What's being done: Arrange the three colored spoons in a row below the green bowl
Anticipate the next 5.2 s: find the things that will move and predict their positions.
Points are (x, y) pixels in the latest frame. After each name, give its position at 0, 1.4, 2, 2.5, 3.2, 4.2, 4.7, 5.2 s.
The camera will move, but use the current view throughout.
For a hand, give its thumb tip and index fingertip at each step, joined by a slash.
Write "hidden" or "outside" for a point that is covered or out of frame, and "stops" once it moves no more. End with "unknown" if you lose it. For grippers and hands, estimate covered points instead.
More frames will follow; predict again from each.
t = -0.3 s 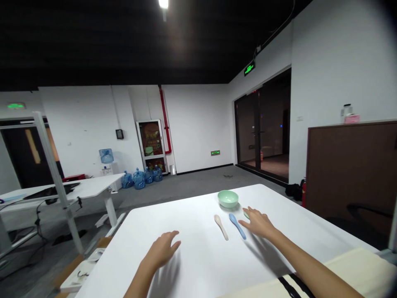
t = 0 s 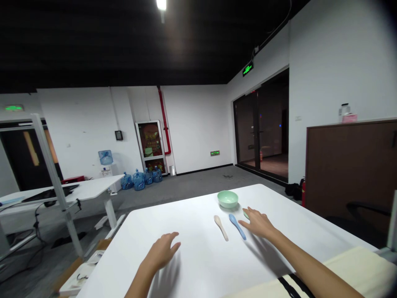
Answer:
beige spoon: (221, 228) hidden (226, 196) (229, 199) (233, 203) (233, 203) (230, 200) (229, 200)

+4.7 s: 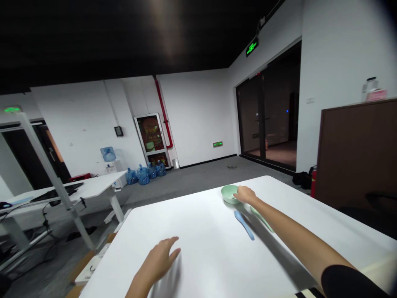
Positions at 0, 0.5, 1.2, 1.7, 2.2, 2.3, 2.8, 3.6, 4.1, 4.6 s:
beige spoon: (235, 196) (233, 196) (231, 214) (234, 225) (236, 228) (236, 228) (237, 234) stops
blue spoon: (244, 225) (244, 225) (244, 225) (244, 225) (244, 225) (244, 225) (244, 225) (213, 231) (214, 232) (215, 234)
right hand: (235, 195)/(239, 194) (233, 197)/(236, 195) (237, 220)/(240, 225) (239, 228)/(239, 224) (239, 231)/(240, 226) (239, 229)/(240, 225) (247, 226)/(246, 222) (221, 234)/(220, 232) (215, 235)/(217, 231) (226, 212)/(229, 205)

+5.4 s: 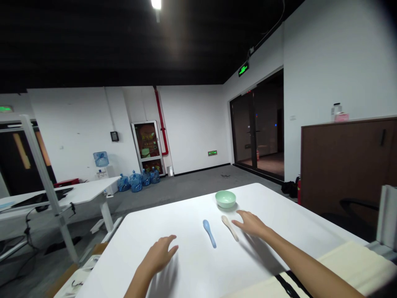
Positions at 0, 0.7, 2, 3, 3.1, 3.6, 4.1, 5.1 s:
beige spoon: (230, 228) (228, 223) hidden (230, 203) (230, 203) (230, 203) (237, 205) (252, 209)
right hand: (234, 221)/(236, 212) (231, 231)/(234, 228) (227, 200)/(231, 200) (235, 223)/(236, 213) (234, 223)/(236, 213) (230, 200)/(234, 201) (226, 202)/(230, 201) (258, 216)/(259, 217)

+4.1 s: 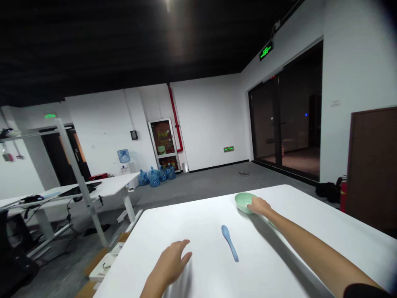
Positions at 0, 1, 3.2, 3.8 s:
beige spoon: (263, 212) (284, 218) (292, 233) hidden
green spoon: (286, 237) (286, 237) (260, 236) (262, 239)
right hand: (248, 206)/(252, 204) (292, 227)/(293, 229) (265, 242)/(267, 238) (256, 220)/(260, 216)

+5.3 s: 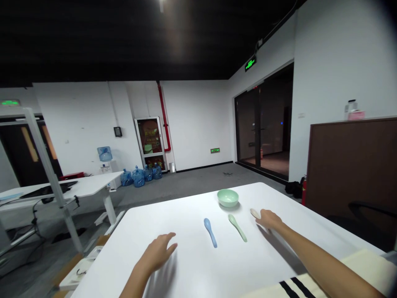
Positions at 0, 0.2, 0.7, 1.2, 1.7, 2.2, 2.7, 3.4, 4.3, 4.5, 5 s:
beige spoon: (257, 216) (257, 217) (237, 195) (228, 200) (230, 200) (232, 202) (232, 202) (228, 199) (227, 196) (225, 195) (213, 221)
right hand: (258, 220)/(261, 218) (262, 223)/(262, 221) (242, 199)/(244, 201) (229, 200)/(233, 199) (231, 196)/(235, 198) (240, 211)/(243, 205) (242, 214)/(244, 209) (230, 198)/(233, 197) (231, 197)/(234, 199) (230, 198)/(234, 202) (220, 225)/(222, 227)

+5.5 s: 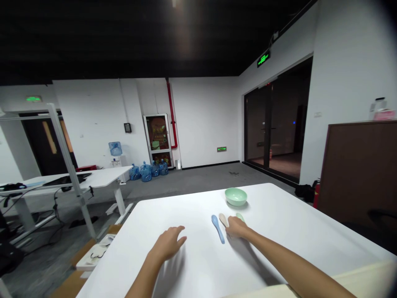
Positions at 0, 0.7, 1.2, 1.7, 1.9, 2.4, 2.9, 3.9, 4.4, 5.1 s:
blue spoon: (218, 228) (215, 224) (244, 207) (260, 218) (261, 219) (264, 222) stops
right hand: (229, 231)/(229, 228) (217, 233)/(216, 228) (249, 214)/(251, 216) (265, 223)/(264, 221) (267, 224)/(265, 222) (255, 208)/(260, 211) (246, 218)/(246, 207) (247, 220)/(247, 210) (243, 215)/(246, 214) unknown

